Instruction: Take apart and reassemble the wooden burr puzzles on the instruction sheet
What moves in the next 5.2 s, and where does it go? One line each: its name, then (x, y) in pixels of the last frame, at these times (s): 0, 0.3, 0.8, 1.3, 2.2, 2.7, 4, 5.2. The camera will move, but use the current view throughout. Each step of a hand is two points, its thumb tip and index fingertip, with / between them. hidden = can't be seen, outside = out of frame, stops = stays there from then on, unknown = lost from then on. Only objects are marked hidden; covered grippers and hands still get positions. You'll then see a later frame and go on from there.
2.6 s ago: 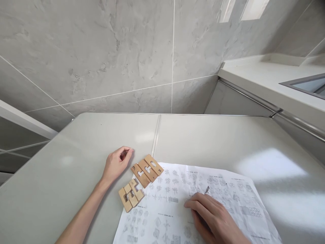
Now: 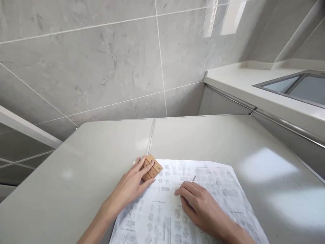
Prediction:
flat brown slotted wooden piece marked 3: (143, 172) (160, 180) (165, 181) (167, 171) (180, 178) (178, 176) (180, 174) (181, 177)
flat brown slotted wooden piece marked 1: (151, 170) (167, 176) (177, 186) (177, 185) (177, 185) (177, 185) (177, 185) hidden
flat brown slotted wooden piece marked 2: (155, 164) (172, 171) (185, 181) (186, 182) (187, 170) (186, 168) (177, 179) (180, 183)
left hand: (154, 178)/(154, 162) (171, 189)/(173, 168) (171, 195)/(174, 167) (165, 177)/(162, 181) (177, 181)/(177, 195) (177, 179)/(179, 190) (178, 180)/(183, 192) (180, 184)/(186, 195)
right hand: (186, 196)/(177, 199) (189, 187)/(181, 189) (188, 184)/(183, 178) (189, 184)/(186, 178) (193, 178)/(185, 170) (195, 180)/(185, 164) (187, 188)/(176, 175) (188, 188)/(181, 183)

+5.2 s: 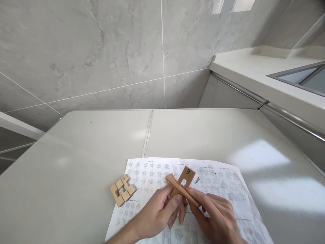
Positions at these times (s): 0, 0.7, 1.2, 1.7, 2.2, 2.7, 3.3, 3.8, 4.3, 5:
flat brown slotted wooden piece marked 3: (183, 182) (163, 165) (165, 166) (165, 167) (166, 169) (168, 171) (170, 174) (174, 176) (174, 176) (179, 187)
flat brown slotted wooden piece marked 1: hidden (179, 193) (183, 189) (185, 190) (194, 182) (201, 184) (201, 192) (194, 186) (192, 189) (181, 195)
flat brown slotted wooden piece marked 2: (182, 190) (163, 171) (165, 172) (165, 171) (166, 172) (168, 176) (170, 178) (170, 180) (171, 181) (182, 194)
left hand: (183, 193)/(189, 203) (166, 174)/(170, 186) (168, 175)/(172, 189) (168, 176)/(172, 189) (172, 181)/(176, 188) (174, 187)/(178, 193) (172, 186)/(180, 197) (176, 189)/(181, 204) (178, 191)/(189, 204) (182, 205)/(185, 226)
right hand: (192, 197)/(185, 192) (183, 198)/(181, 192) (187, 193)/(182, 186) (186, 192)/(187, 196) (195, 180)/(195, 179) (202, 178)/(189, 170) (202, 184)/(196, 186) (204, 178)/(193, 185) (200, 180)/(191, 189) (190, 190)/(183, 199)

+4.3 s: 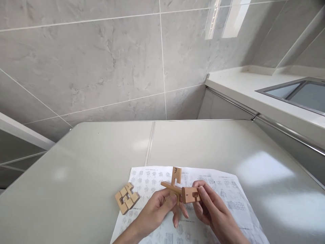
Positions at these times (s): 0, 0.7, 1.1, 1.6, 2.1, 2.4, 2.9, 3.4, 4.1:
flat brown slotted wooden piece marked 3: (176, 182) (180, 191) (181, 203) (186, 202) (207, 174) (221, 170) (216, 170) stops
flat brown slotted wooden piece marked 1: (192, 195) (182, 201) (177, 212) (182, 202) (206, 173) (220, 170) (216, 170) (220, 170) (220, 170)
flat brown slotted wooden piece marked 2: (173, 188) (183, 201) (188, 212) (190, 203) (208, 173) (219, 169) (214, 169) stops
pale notched wooden block marked 1: (121, 203) (121, 203) (121, 203) (121, 203) (121, 203) (121, 203) (121, 203) (127, 205) (153, 220)
pale notched wooden block marked 2: (127, 199) (127, 199) (127, 199) (127, 199) (127, 199) (127, 199) (127, 199) (131, 200) (159, 214)
pale notched wooden block marked 3: (133, 193) (133, 193) (133, 193) (133, 193) (133, 193) (133, 193) (133, 193) (134, 197) (165, 211)
left hand: (179, 195)/(190, 209) (183, 208)/(187, 229) (189, 226)/outside (188, 220)/outside (196, 227)/(195, 241) outside/(197, 243) outside (136, 210)/(129, 187) (169, 227)/(166, 195)
right hand: (199, 185)/(191, 195) (190, 195)/(185, 205) (187, 198)/(184, 208) (191, 193)/(188, 203) (217, 173)/(215, 178) (229, 173)/(230, 175) (229, 169)/(232, 171) (206, 193)/(204, 192) (187, 202)/(184, 204)

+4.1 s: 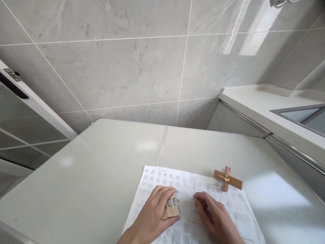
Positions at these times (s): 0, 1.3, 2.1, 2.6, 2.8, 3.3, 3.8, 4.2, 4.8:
pale notched wooden block marked 1: (164, 212) (184, 198) (189, 206) (190, 207) (190, 208) (179, 187) (179, 187) (178, 186) (183, 193)
pale notched wooden block marked 2: (170, 208) hidden hidden hidden hidden (186, 202) (188, 207) (192, 195) (196, 199)
pale notched wooden block marked 3: (175, 207) (195, 198) (188, 201) (189, 201) (189, 201) (177, 182) (177, 181) (177, 181) (181, 187)
left hand: (179, 220)/(178, 192) (194, 217)/(189, 187) (199, 229)/(193, 195) (200, 230)/(194, 196) (200, 230)/(194, 197) (190, 200)/(181, 177) (188, 197)/(180, 176) (188, 197)/(179, 176) (192, 207)/(185, 182)
right hand: (197, 202)/(193, 203) (201, 204)/(192, 198) (199, 205)/(193, 199) (201, 205)/(194, 198) (201, 205)/(194, 198) (195, 209)/(190, 198) (191, 214)/(183, 206) (195, 202)/(192, 196) (198, 202)/(194, 197)

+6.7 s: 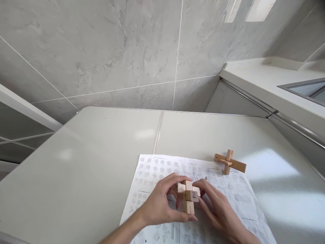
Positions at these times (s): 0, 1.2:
pale notched wooden block marked 1: (189, 198) (209, 166)
pale notched wooden block marked 2: (193, 196) (210, 167)
pale notched wooden block marked 3: (187, 189) (209, 165)
left hand: (200, 226)/(195, 184) (184, 182)/(184, 177)
right hand: (197, 195)/(190, 192) (214, 170)/(214, 186)

